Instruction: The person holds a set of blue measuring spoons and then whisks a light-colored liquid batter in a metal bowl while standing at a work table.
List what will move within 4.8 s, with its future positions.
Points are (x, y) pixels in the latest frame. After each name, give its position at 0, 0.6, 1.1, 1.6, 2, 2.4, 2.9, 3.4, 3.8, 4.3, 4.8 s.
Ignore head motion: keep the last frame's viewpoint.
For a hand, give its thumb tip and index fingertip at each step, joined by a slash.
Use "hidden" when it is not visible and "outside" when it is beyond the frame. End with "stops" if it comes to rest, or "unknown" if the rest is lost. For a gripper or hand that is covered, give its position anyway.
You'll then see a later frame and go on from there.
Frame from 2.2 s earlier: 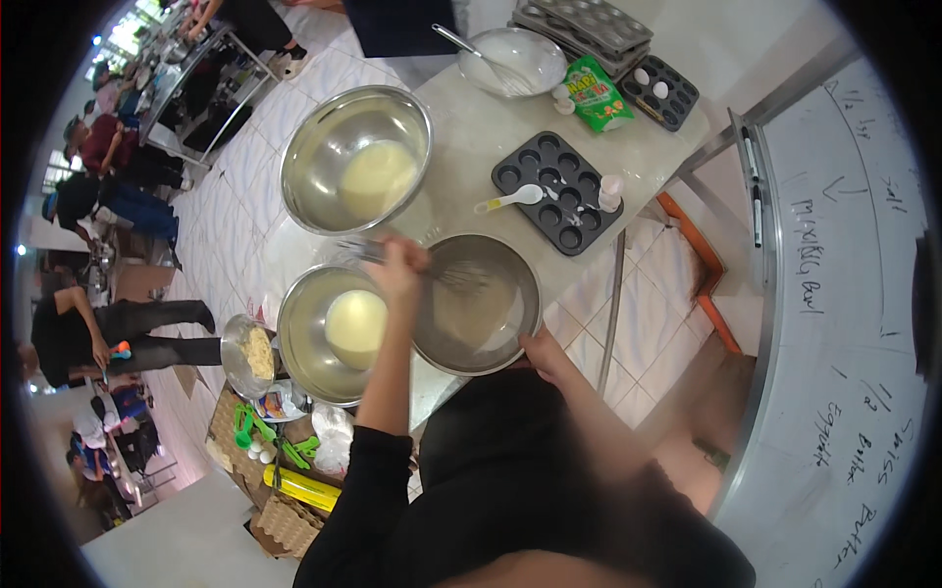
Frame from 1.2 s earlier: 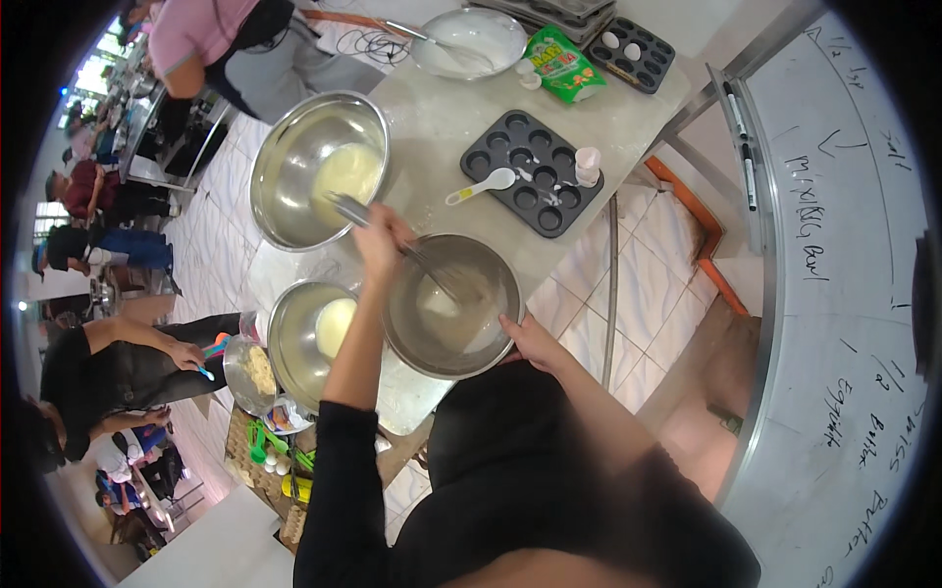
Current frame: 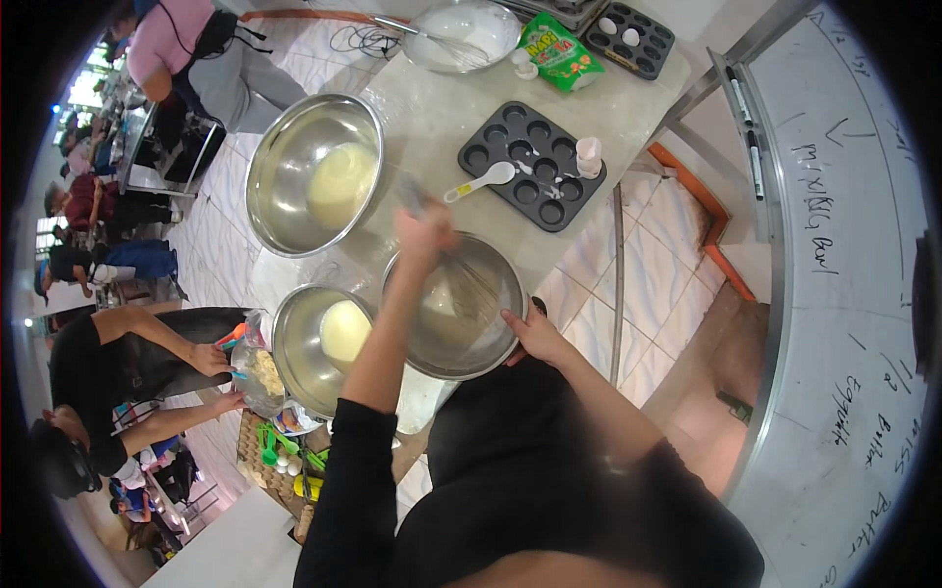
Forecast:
metal balloon whisk: (449, 253) (448, 267) (420, 275) (430, 284) (391, 266) (436, 268) (444, 300) (444, 315) (441, 341) (384, 349) (407, 339)
left hand: (426, 204)/(424, 216) (457, 244)/(450, 250) (419, 247)/(414, 245) (425, 256)/(423, 259) (404, 243)/(402, 244) (439, 254)/(431, 265) (464, 300)/(457, 307) (464, 310)/(457, 314) (465, 335)/(463, 342) (351, 385)/(340, 367) (385, 378)/(384, 340)
right hand: (502, 315)/(516, 287) (505, 318)/(519, 290) (503, 316)/(515, 290) (504, 316)/(514, 290) (503, 314)/(514, 289) (506, 312)/(515, 287) (503, 310)/(510, 285) (504, 306)/(512, 283) (505, 306)/(511, 283) (504, 301)/(511, 280) (501, 272)/(503, 253)

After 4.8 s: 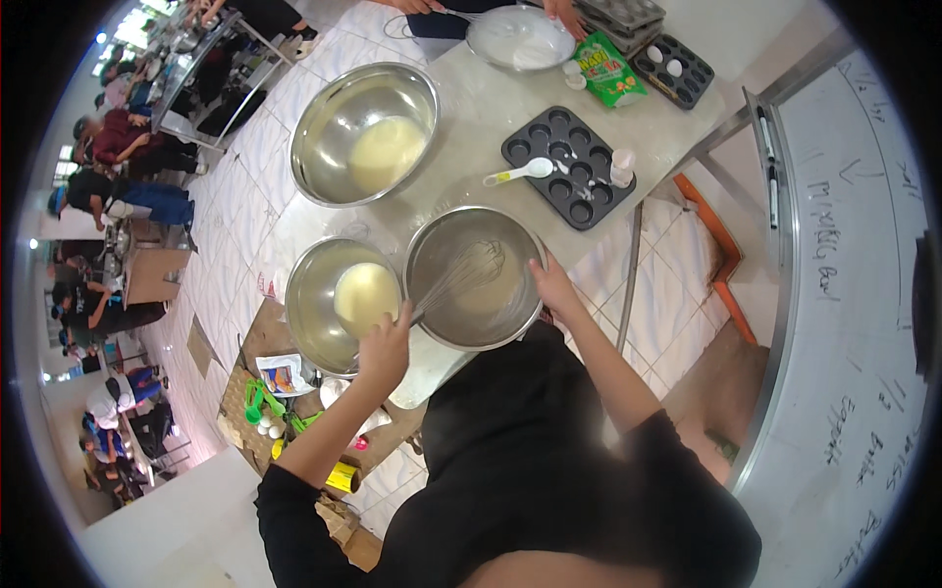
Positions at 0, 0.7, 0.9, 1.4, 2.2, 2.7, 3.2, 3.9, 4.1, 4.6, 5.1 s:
stainless steel mixing bowl: (475, 278) (503, 257) (505, 259) (505, 265) (512, 272) (508, 273) (512, 269) (514, 267) (513, 268) (513, 261) (504, 278)
metal balloon whisk: (425, 306) (471, 323) (471, 327) (493, 337) (495, 336) (465, 319) (487, 352) (481, 331) (486, 335) (488, 330) (456, 327)
left hand: (396, 341)/(404, 302) (477, 343)/(474, 306) (488, 347)/(480, 315) (492, 350)/(482, 327) (488, 352)/(484, 326) (480, 344)/(473, 319) (478, 359)/(477, 338) (484, 348)/(480, 322) (493, 362)/(493, 335) (493, 342)/(489, 312) (474, 347)/(470, 318)
right hand: (527, 259)/(530, 243) (527, 208)/(514, 192) (524, 209)/(511, 194) (518, 215)/(503, 196) (534, 222)/(520, 205) (531, 226)/(515, 209) (538, 222)/(524, 204) (527, 228)/(505, 206) (529, 227)/(508, 208) (551, 210)/(542, 198) (550, 232)/(545, 222)

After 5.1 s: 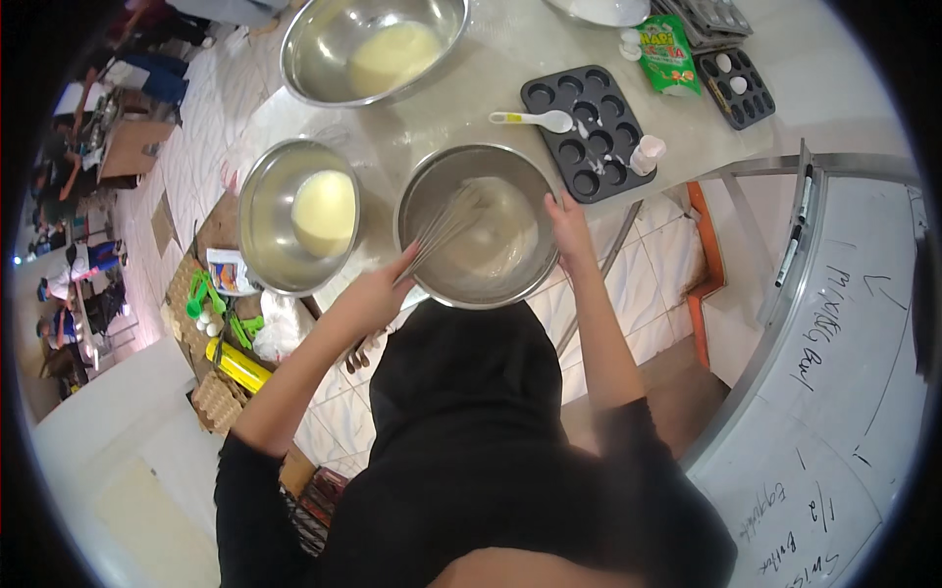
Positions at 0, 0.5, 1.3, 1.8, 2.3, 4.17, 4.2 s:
stainless steel mixing bowl: (478, 226) (463, 223) (454, 221) (452, 217) (456, 206) stops
metal balloon whisk: (411, 269) (398, 276) (434, 281) (426, 265) (417, 232) (410, 277) (399, 265)
left hand: (424, 298)/(429, 262) (403, 281)/(406, 244) (437, 302)/(445, 265) (423, 299)/(432, 258) (410, 266)/(417, 228) (415, 263)/(415, 237) (403, 266)/(406, 240)
right hand: (546, 194)/(543, 180) (531, 192)/(530, 176) (520, 186)/(520, 171) (516, 180)/(516, 165) (522, 175)/(522, 159) (514, 172)/(513, 153) (515, 172)/(514, 153)

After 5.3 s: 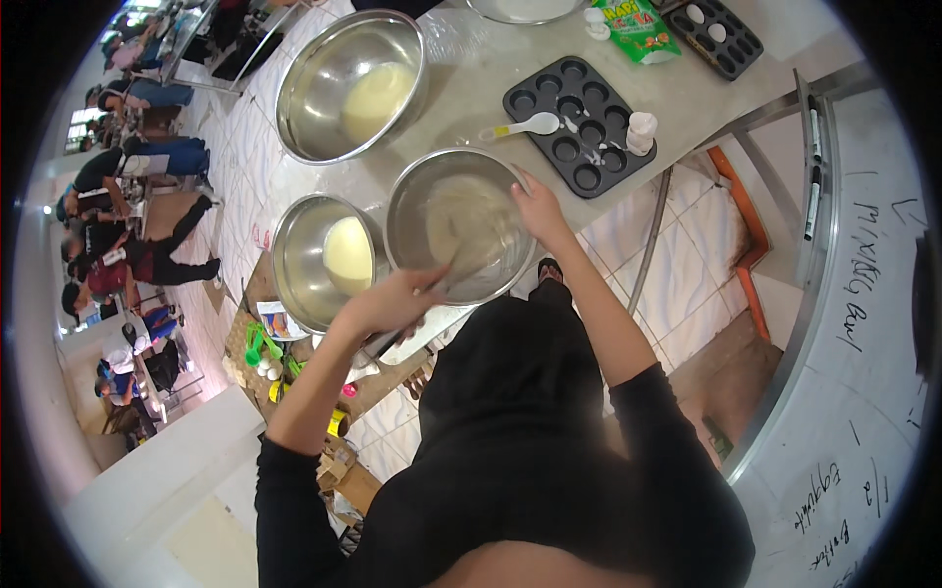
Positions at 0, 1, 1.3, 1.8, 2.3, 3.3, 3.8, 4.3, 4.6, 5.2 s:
stainless steel mixing bowl: (461, 226) (465, 232) (468, 227) (470, 229) (472, 230) (478, 227) (464, 232) (485, 237) stops
metal balloon whisk: (434, 284) (435, 273) (404, 242) (425, 186) (404, 225) (538, 240) (529, 274) (557, 281) (548, 292) (536, 308)
left hand: (443, 296)/(447, 269) (441, 282)/(440, 250) (371, 258)/(402, 227) (412, 142)/(415, 153) (381, 176)/(390, 203) (442, 270)/(438, 268) (433, 191)/(433, 162) (464, 179)/(468, 158) stops
right hand: (512, 184)/(510, 164) (507, 184)/(512, 152) (518, 201)/(535, 149) (529, 221)/(544, 195) (534, 214)/(543, 193) (570, 268)/(542, 230) (559, 308)/(546, 265) (572, 312)/(568, 278) (573, 318)/(562, 285) (557, 327)/(549, 304)

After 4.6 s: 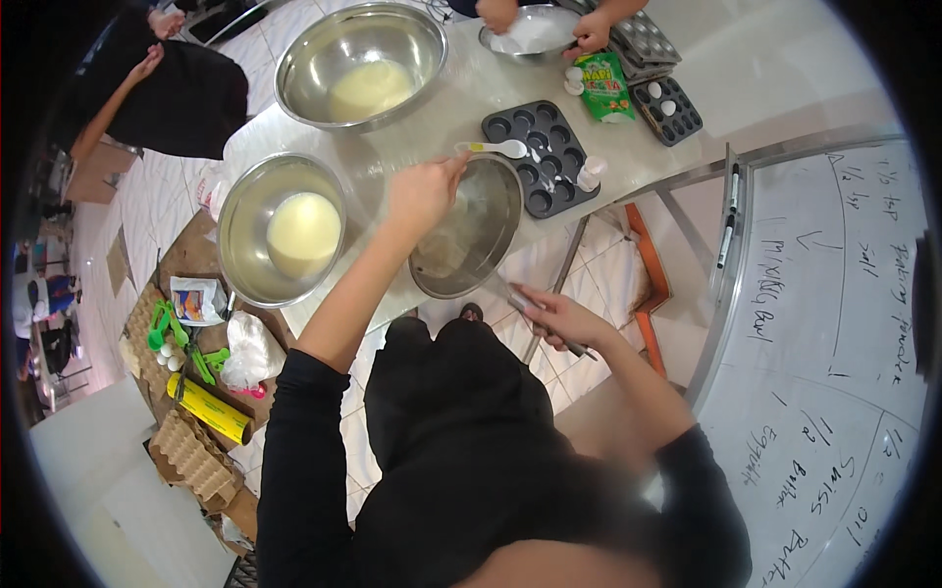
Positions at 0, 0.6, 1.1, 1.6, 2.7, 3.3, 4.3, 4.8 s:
metal balloon whisk: (502, 290) (491, 302) (501, 281) (486, 298) (493, 288) (492, 290) (498, 290) (487, 302)
left hand: (458, 174)/(467, 155) (460, 172)/(468, 156) (468, 172)/(476, 161) (460, 168)/(466, 162) (462, 163)/(470, 150) (460, 166)/(469, 160) (471, 169)/(481, 158) (475, 168)/(487, 161)
right hand: (527, 313)/(514, 286) (514, 318)/(499, 303) (513, 306)/(514, 285) (508, 318)/(495, 300) (506, 314)/(501, 283) (501, 312)/(501, 288) (505, 319)/(499, 298) (505, 310)/(504, 284)

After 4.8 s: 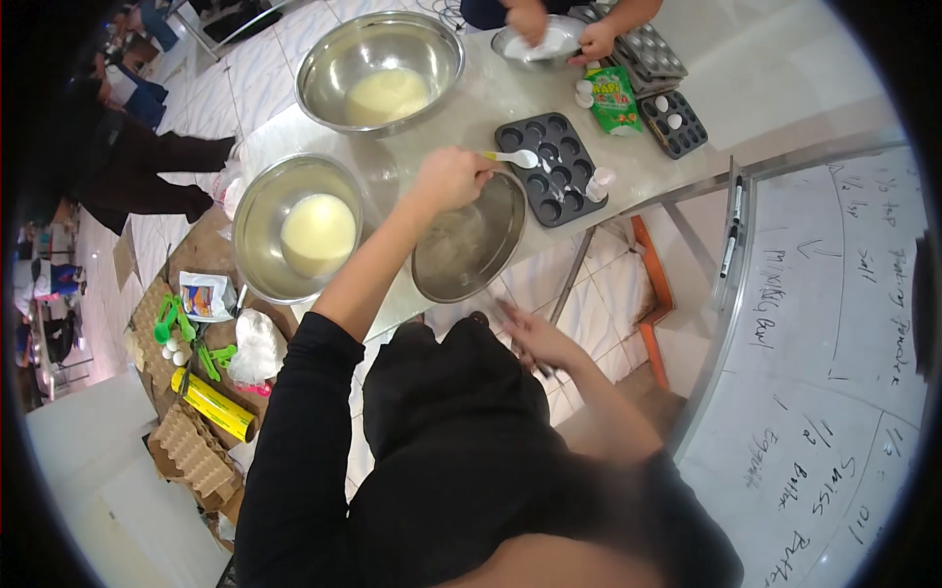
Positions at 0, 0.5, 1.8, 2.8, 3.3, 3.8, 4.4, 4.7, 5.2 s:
stainless steel mixing bowl: (468, 235) (461, 238) (454, 219) (476, 223) (474, 218) (481, 217) stops
metal balloon whisk: (496, 306) (483, 307) (497, 286) (499, 295) (511, 282) (519, 280) (518, 284) (502, 298) (515, 298)
left hand: (487, 175)/(498, 169) (482, 176)/(494, 169) (417, 199)/(409, 170) (457, 168)/(458, 152) (457, 165)/(459, 152) (469, 159)/(473, 150) (485, 164)/(483, 155) stops
right hand: (513, 314)/(513, 289) (507, 329)/(494, 309) (507, 307)/(505, 282) (513, 316)/(505, 292) (522, 297)/(514, 277) (532, 294)/(527, 269) (532, 304)/(521, 285) (527, 303)/(517, 284) (519, 314)/(506, 295)

